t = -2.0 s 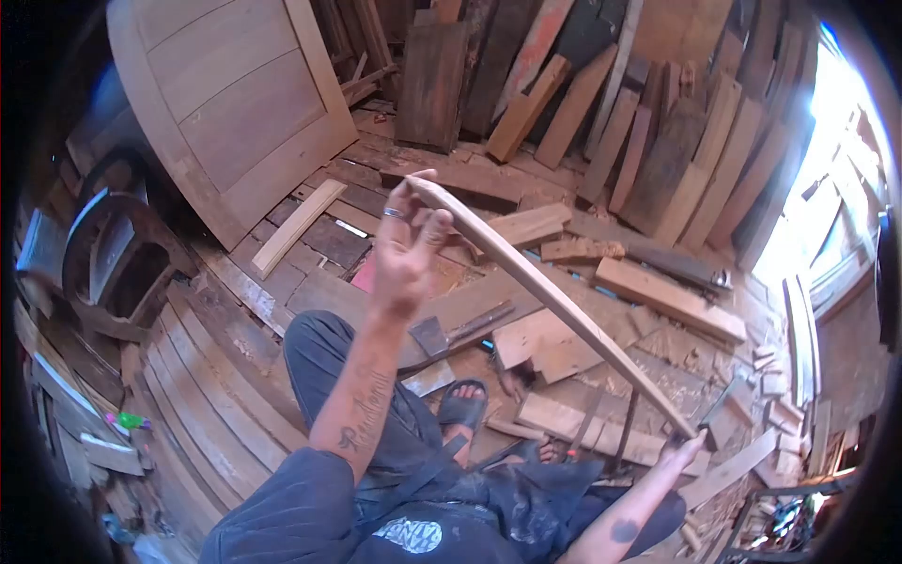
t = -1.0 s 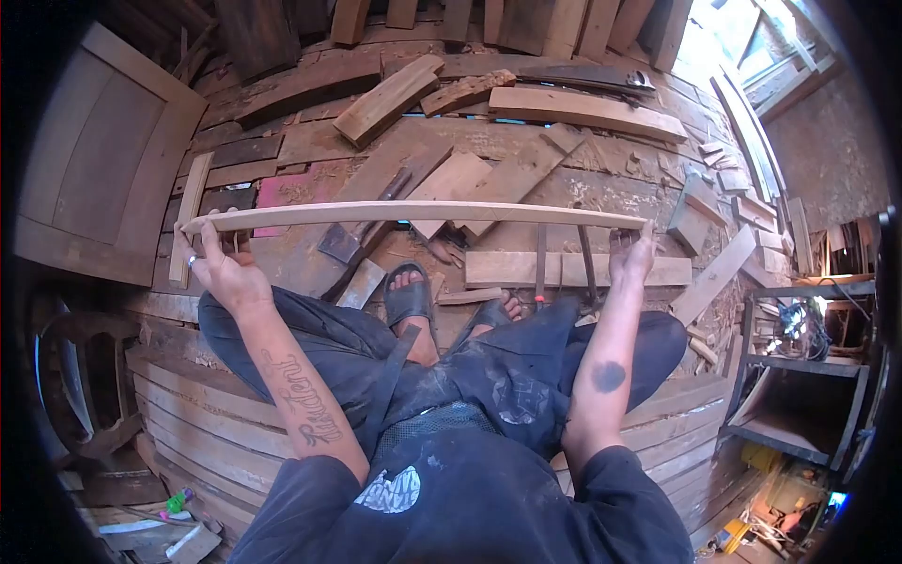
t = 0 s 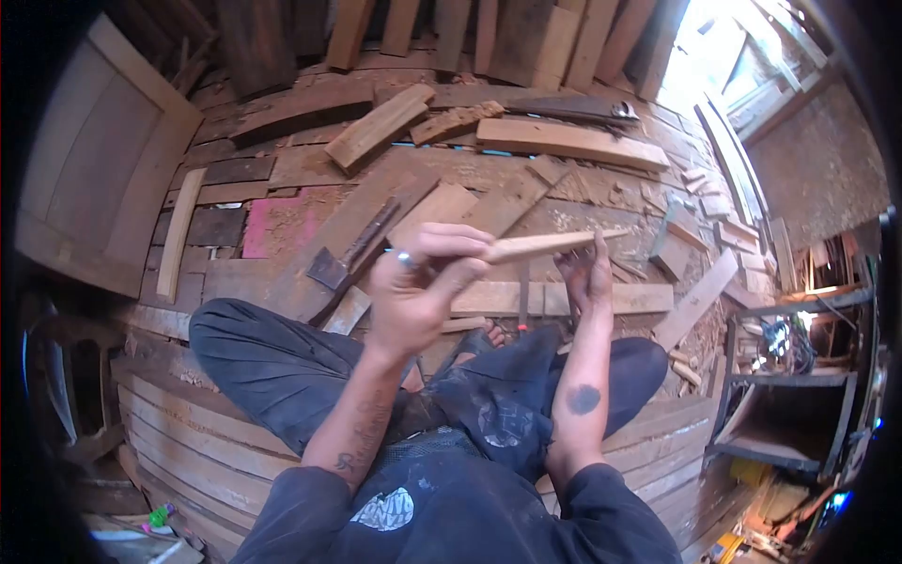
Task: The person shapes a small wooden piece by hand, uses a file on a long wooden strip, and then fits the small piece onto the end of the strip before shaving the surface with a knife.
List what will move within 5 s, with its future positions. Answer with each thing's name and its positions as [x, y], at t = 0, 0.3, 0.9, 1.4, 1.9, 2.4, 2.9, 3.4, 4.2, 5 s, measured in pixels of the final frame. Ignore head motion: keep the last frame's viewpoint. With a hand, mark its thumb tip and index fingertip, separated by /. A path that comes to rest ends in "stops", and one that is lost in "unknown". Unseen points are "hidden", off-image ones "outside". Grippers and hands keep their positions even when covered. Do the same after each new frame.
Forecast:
long pointed wooden strip: [552, 243] [563, 249] [588, 275] [577, 266] [592, 287] [588, 284] [586, 285] [586, 290] [583, 288] [574, 287]
left hand: [481, 267]/[479, 249] [520, 283]/[522, 262] [563, 338]/[568, 323] [537, 325]/[540, 313] [560, 358]/[566, 331] [556, 357]/[558, 319] [549, 364]/[558, 331] [548, 362]/[560, 335] [544, 364]/[548, 337] [532, 352]/[537, 330]
right hand: [600, 232]/[579, 233] [604, 231]/[579, 227] [617, 238]/[591, 243] [611, 247]/[601, 238] [622, 243]/[602, 248] [617, 245]/[600, 247] [618, 245]/[597, 248] [618, 244]/[599, 248] [612, 246]/[597, 243] [614, 242]/[602, 237]

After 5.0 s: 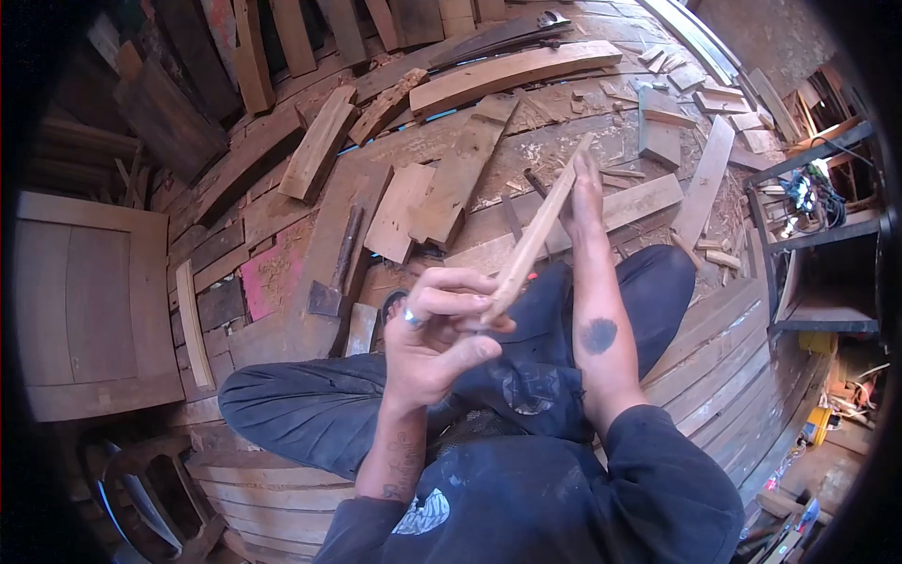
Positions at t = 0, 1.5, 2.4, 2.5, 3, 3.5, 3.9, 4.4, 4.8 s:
long pointed wooden strip: [543, 226] [429, 166] [434, 162] [435, 160] [429, 185] [410, 227] [403, 240] [401, 235] [422, 223]
short rounded reddish wooden piece: [418, 270] [418, 270] [326, 263] [312, 262] [228, 256] [211, 288] [217, 285] [213, 284] [231, 268]
left hand: [490, 330]/[485, 305] [369, 241]/[378, 246] [436, 283]/[440, 277] [433, 271]/[432, 268] [186, 280]/[176, 255] [184, 313]/[179, 297] [185, 309]/[181, 294] [184, 307]/[176, 288] [216, 280]/[209, 259]
right hand: [582, 155]/[568, 155] [509, 204]/[493, 171] [504, 203]/[498, 174] [508, 204]/[501, 174] [508, 223]/[495, 199] [485, 241]/[473, 220] [475, 252]/[461, 228] [475, 245]/[466, 223] [483, 246]/[469, 222]

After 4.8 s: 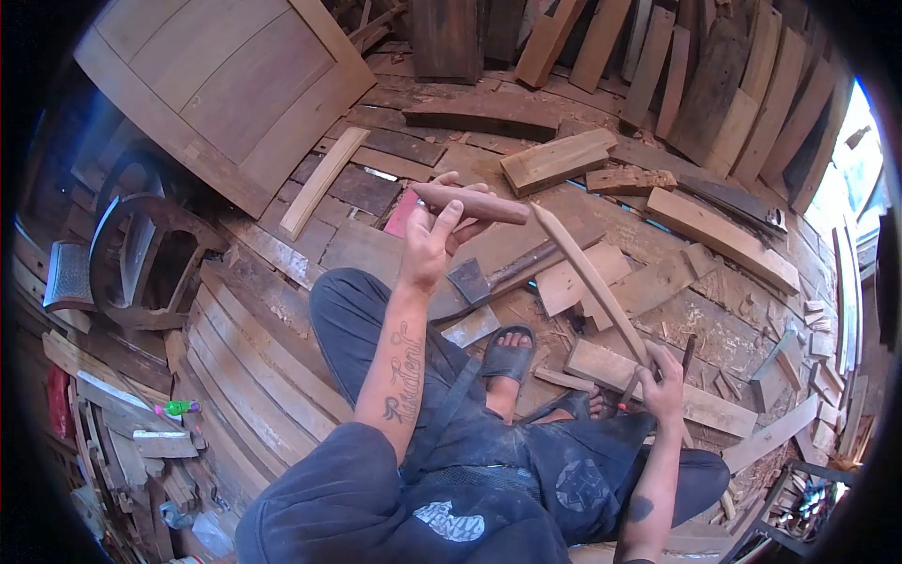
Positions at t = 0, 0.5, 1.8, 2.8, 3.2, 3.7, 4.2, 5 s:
long pointed wooden strip: [617, 313] [606, 317] [596, 313] [660, 293] [794, 429] [761, 409] [725, 345] [688, 356]
short rounded reddish wooden piece: [471, 203] [510, 232] [531, 259] [527, 234] [530, 236] [546, 253] [560, 266] [574, 265]
left hand: [455, 201]/[456, 175] [500, 224]/[501, 200] [517, 255]/[517, 215] [517, 236]/[510, 211] [520, 235]/[510, 218] [535, 256]/[521, 248] [546, 265]/[550, 255] [563, 275]/[566, 269]
right hand: [641, 369]/[647, 344] [632, 371]/[636, 343] [632, 367]/[638, 335] [661, 356]/[676, 333] [831, 460]/[837, 434] [763, 398]/[763, 384] [749, 405]/[739, 383] [731, 394]/[717, 380]

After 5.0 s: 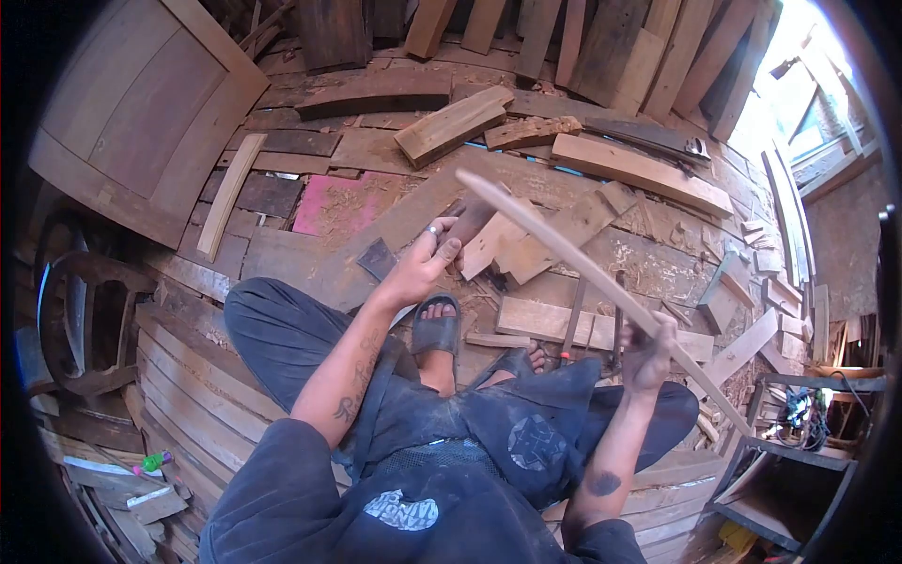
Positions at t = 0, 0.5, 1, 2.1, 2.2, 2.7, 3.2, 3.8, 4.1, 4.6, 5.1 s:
long pointed wooden strip: [615, 293] [604, 303] [606, 301] [648, 330] [649, 333] [633, 326] [670, 346] [515, 243] [515, 261] [513, 261] [499, 262]
short rounded reddish wooden piece: [469, 223] [474, 222] [482, 220] [452, 241] [454, 242] [441, 225] [438, 217] [473, 254] [450, 250] [358, 211] [429, 251]
left hand: [458, 236]/[463, 229] [457, 238]/[465, 233] [461, 237]/[469, 232] [462, 251]/[465, 234] [463, 252]/[465, 234] [461, 243]/[461, 224] [456, 236]/[452, 215] [486, 277]/[491, 262] [477, 261]/[474, 257] [389, 198]/[377, 177] [469, 254]/[473, 236]
right hand: [672, 324]/[653, 312] [661, 331]/[644, 321] [663, 330]/[647, 323] [643, 312]/[637, 302] [645, 311]/[637, 302] [651, 318]/[639, 318] [666, 317]/[680, 302] [555, 304]/[565, 276] [553, 310]/[558, 284] [577, 312]/[579, 288] [566, 314]/[573, 292]

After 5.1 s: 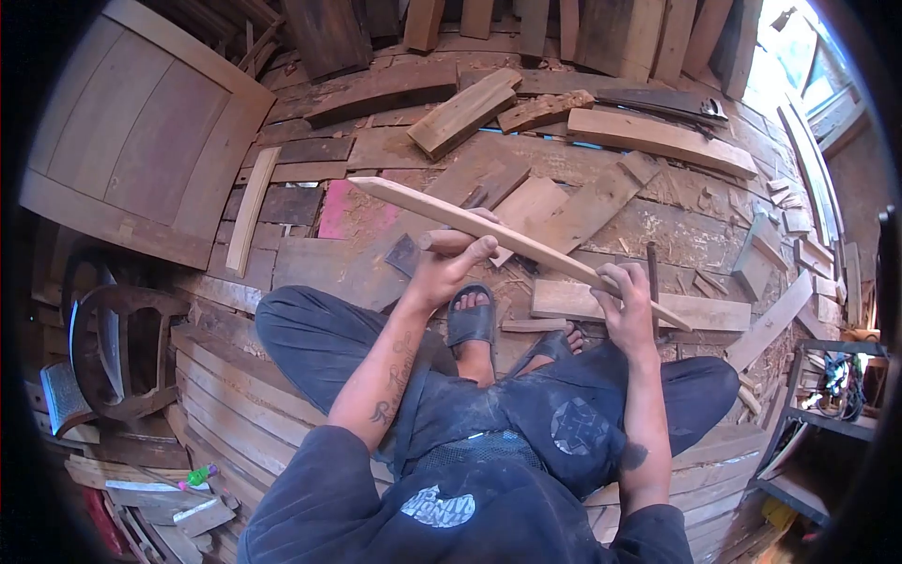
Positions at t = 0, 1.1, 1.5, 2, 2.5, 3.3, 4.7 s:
short rounded reddish wooden piece: [451, 241] [444, 233] [403, 214] [467, 233] [489, 250] [444, 209] [479, 232]
left hand: [492, 240]/[494, 221] [476, 234]/[470, 241] [416, 196]/[412, 177] [477, 219]/[482, 218] [500, 236]/[497, 234] [427, 202]/[451, 187] [486, 237]/[471, 211]
right hand: [598, 292]/[603, 268] [576, 296]/[577, 277] [577, 302]/[579, 279] [568, 306]/[565, 273] [569, 305]/[569, 269] [574, 303]/[578, 264] [576, 294]/[582, 260]

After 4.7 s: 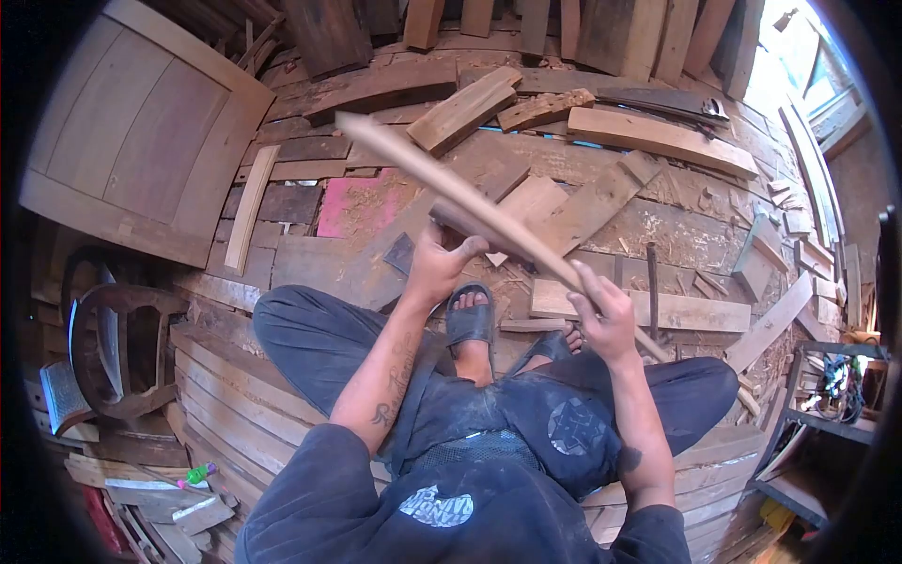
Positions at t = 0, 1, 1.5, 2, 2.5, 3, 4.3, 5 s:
long pointed wooden strip: [528, 241] [571, 206] [541, 222] [539, 234] [563, 221] [551, 228] [652, 192] [613, 210]
short rounded reddish wooden piece: [476, 233] [455, 198] [472, 217] [480, 216] [476, 208] [486, 218] [471, 216] [430, 206]
left hand: [484, 238]/[469, 211] [460, 215]/[444, 202] [480, 232]/[475, 217] [488, 237]/[476, 215] [479, 229]/[473, 211] [491, 246]/[492, 242] [460, 223]/[468, 195] [422, 203]/[395, 169]
right hand: [575, 295]/[581, 261] [601, 279]/[616, 248] [582, 289]/[592, 256] [581, 285]/[589, 253] [599, 284]/[614, 252] [591, 286]/[603, 253] [657, 270]/[674, 248] [637, 277]/[647, 253]

